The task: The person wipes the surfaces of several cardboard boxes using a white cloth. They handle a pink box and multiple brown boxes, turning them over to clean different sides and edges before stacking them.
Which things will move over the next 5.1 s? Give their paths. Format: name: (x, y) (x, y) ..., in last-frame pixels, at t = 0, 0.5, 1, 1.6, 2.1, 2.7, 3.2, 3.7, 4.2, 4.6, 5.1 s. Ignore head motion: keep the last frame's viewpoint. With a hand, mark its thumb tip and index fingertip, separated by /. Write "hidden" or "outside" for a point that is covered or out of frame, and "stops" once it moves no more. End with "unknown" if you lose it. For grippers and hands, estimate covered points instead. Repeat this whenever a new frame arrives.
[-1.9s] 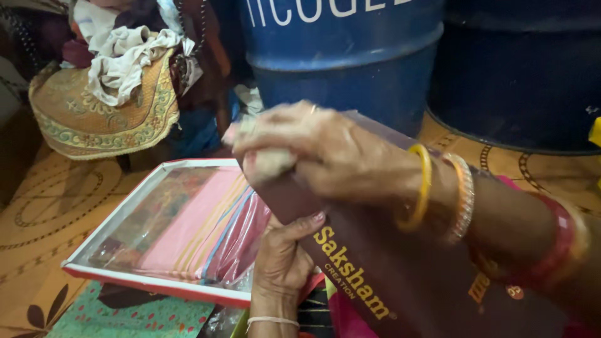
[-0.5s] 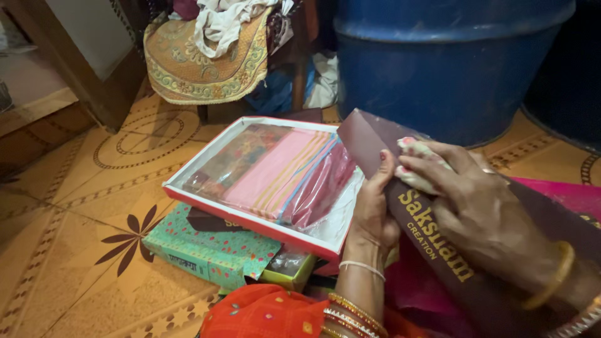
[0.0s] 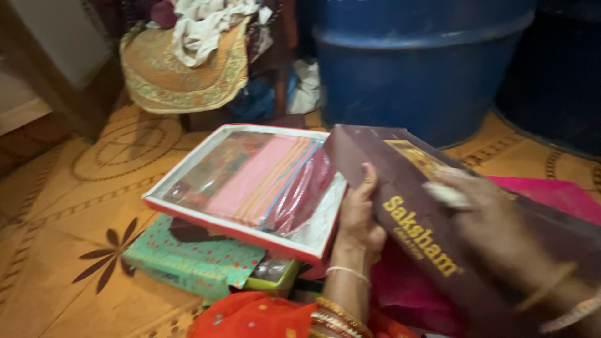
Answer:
brown Saksham box lid: (455, 216) (463, 205) (473, 203) (315, 157) (259, 162) (277, 163) (310, 140) (358, 122) (481, 211) (468, 209) (505, 212)
red and white box base with pink sari: (254, 183) (254, 183) (254, 183) (254, 183) (254, 183) (281, 216) hidden hidden hidden (326, 215) (355, 218)
white cloth with pink print: (449, 194) (537, 244) (448, 206) (547, 235) (545, 246) (540, 257) (590, 224) (489, 216) (390, 208) (504, 220) (436, 216)
left hand: (366, 164)/(383, 157) (356, 162)/(377, 156) (366, 164)/(386, 157) (216, 128)/(239, 123) (168, 185)/(152, 204) (217, 173)/(185, 209) (252, 157)/(236, 155) (275, 155)/(273, 157) (394, 232)/(389, 223) (330, 216)/(352, 211) (346, 200)/(360, 195)
right hand: (470, 218)/(444, 179) (510, 255)/(482, 209) (468, 221)/(439, 184) (537, 224)/(524, 197) (537, 231)/(522, 202) (538, 238)/(521, 210) (563, 218)/(553, 188) unknown

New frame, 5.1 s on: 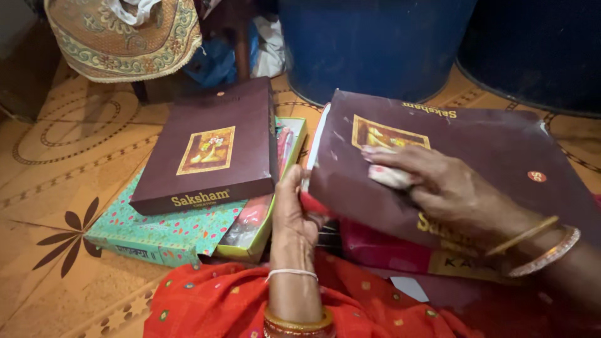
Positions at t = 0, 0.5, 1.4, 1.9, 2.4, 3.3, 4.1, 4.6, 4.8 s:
brown Saksham box lid: (451, 164) (451, 175) (453, 170) (463, 173) (451, 166) (432, 146) (442, 154) (445, 156) (452, 152)
red and white box base with pink sari: (315, 183) (324, 179) (328, 154) (329, 152) (329, 148) (313, 131) (321, 131) (327, 120) (330, 122)
white cloth with pink print: (390, 174) (370, 176) (349, 104) (489, 118) (360, 117) (466, 158) (475, 152) (479, 130) (424, 85)
left hand: (303, 165)/(318, 160) (325, 156)/(332, 155) (335, 172)/(327, 162) (327, 169)/(322, 162) (325, 170)/(322, 160) (322, 173)/(299, 154) (354, 166)/(343, 154) (363, 171)/(341, 141) (366, 170)/(346, 137)
right hand: (415, 191)/(381, 157) (391, 182)/(359, 152) (355, 113)/(336, 100) (491, 128)/(486, 117) (380, 126)/(363, 111) (488, 170)/(453, 139) (487, 168)/(469, 138) (484, 137)/(469, 111) (437, 106)/(428, 71)

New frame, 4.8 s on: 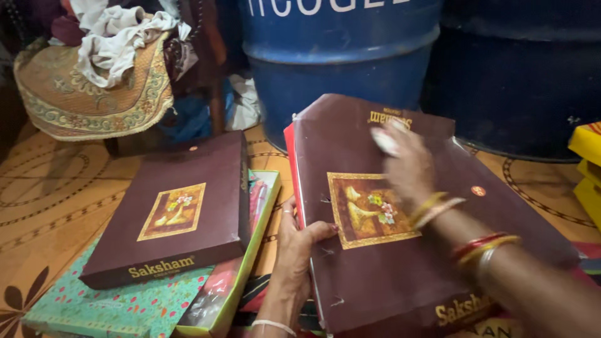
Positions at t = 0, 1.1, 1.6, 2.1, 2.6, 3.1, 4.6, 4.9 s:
brown Saksham box lid: (413, 208) (405, 216) (404, 209) (400, 212) (405, 211) (401, 217) (398, 216) (404, 206)
red and white box base with pink sari: (295, 178) (287, 188) (289, 192) (290, 188) (288, 186) (287, 199) (291, 214) (307, 223)
white cloth with pink print: (386, 139) (432, 214) (385, 266) (353, 229) (388, 152) (432, 165) (406, 234) (287, 167)
left hand: (330, 229)/(312, 192) (319, 220)/(301, 207) (319, 211)/(321, 207) (316, 218)/(318, 207) (320, 225)/(311, 206) (322, 223)/(319, 214) (307, 204)/(318, 208) (294, 211)/(307, 218)
right hand: (400, 158)/(388, 126) (452, 225)/(421, 194) (426, 275)/(389, 252) (379, 241)/(350, 215) (400, 169)/(386, 149) (417, 176)/(409, 154) (422, 250)/(390, 227) (298, 168)/(271, 156)

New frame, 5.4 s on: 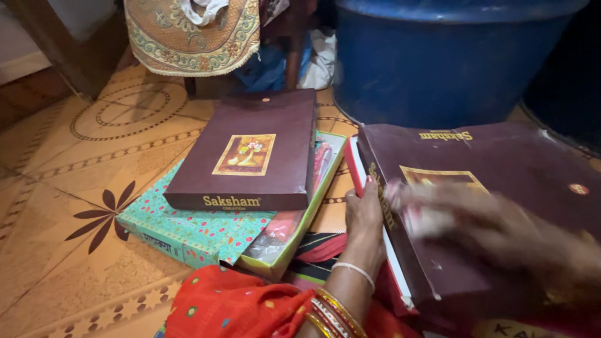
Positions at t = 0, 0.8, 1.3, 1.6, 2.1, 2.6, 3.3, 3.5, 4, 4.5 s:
brown Saksham box lid: (498, 202) (507, 195) (503, 201) (498, 204) (508, 201) (495, 199) (500, 197) (502, 198) (512, 203) (506, 202)
red and white box base with pink sari: (376, 202) (379, 206) (378, 212) (375, 213) (377, 200) (370, 200) (365, 158) (367, 153) (374, 154) (370, 170)
white cloth with pink print: (418, 216) (489, 138) (506, 158) (433, 209) (572, 214) outside (489, 132) (502, 128) (542, 136) (436, 241)
left hand: (371, 179)/(371, 187) (382, 170)/(369, 182) (378, 174)/(365, 189) (375, 165)/(354, 182) (418, 184)/(348, 162) (409, 188)/(352, 157) (415, 188)/(362, 155) (416, 184)/(367, 150) (411, 188)/(366, 149) (402, 180)/(375, 174)
right hand: (438, 222)/(403, 198) (486, 144)/(479, 129) (499, 161)/(500, 152) (470, 229)/(435, 188) (592, 247)/(558, 200) (590, 239)/(555, 203) (493, 151)/(477, 124) (499, 145)/(490, 122) (549, 161)/(531, 131) (482, 262)/(441, 216)

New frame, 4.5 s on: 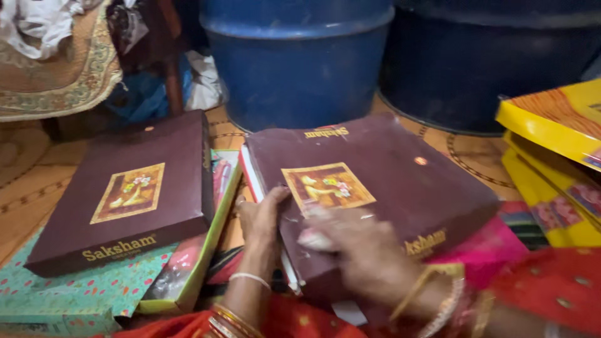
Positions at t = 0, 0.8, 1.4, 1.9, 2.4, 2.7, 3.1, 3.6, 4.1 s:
brown Saksham box lid: (366, 186) (359, 188) (366, 187) (363, 180) (368, 188) (372, 188) (373, 192) (374, 192) (378, 189)
red and white box base with pink sari: (255, 188) (255, 186) (258, 192) (256, 184) (257, 178) (261, 159) (266, 167) (266, 162) (273, 156)
white cloth with pink print: (317, 237) (335, 243) (323, 219) (318, 235) (384, 192) (348, 159) (300, 166) (308, 178) (397, 114)
left hand: (284, 190)/(264, 190) (285, 192)/(284, 189) (285, 191)/(288, 188) (282, 190)/(275, 182) (284, 196)/(282, 179) (285, 202)/(271, 168) (287, 201)/(271, 164) (287, 199)/(271, 158) (288, 198)/(271, 156)
right hand: (356, 242)/(316, 214) (362, 258)/(325, 229) (357, 229)/(317, 200) (354, 242)/(322, 212) (397, 201)/(373, 181) (359, 175)/(344, 151) (329, 176)/(306, 144) (315, 203)/(280, 185) (399, 124)/(392, 115)

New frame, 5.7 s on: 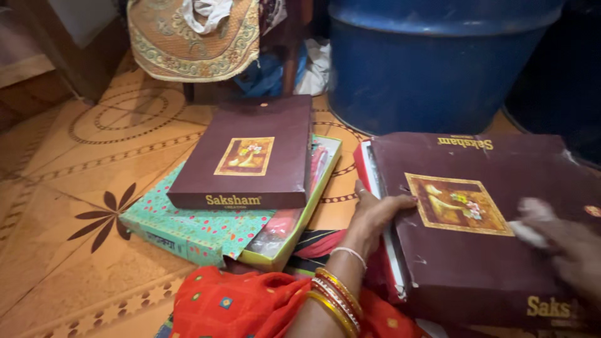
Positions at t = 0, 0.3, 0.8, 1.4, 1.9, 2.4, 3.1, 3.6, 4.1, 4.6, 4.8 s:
brown Saksham box lid: (498, 211) (489, 210) (503, 217) (508, 215) (517, 216) (527, 222) (515, 222) (511, 221) (513, 217) (515, 214) (522, 218)
red and white box base with pink sari: (376, 192) (376, 209) (374, 194) (373, 176) (376, 187) (380, 179) (382, 180) (379, 177) (376, 212) stops
white cloth with pink print: hidden (384, 175) (560, 199) (562, 247) (473, 252) (408, 170) (439, 132) (546, 156) (382, 183) (382, 135) (381, 162)
left hand: (411, 197)/(360, 183) (394, 196)/(357, 180) (405, 202)/(352, 177) (404, 204)/(369, 171) (408, 194)/(353, 170) (402, 200)/(388, 190) (407, 200)/(386, 179) (407, 192)/(385, 181) (347, 161)/(381, 172) (347, 165)/(380, 183) (345, 165)/(380, 181)

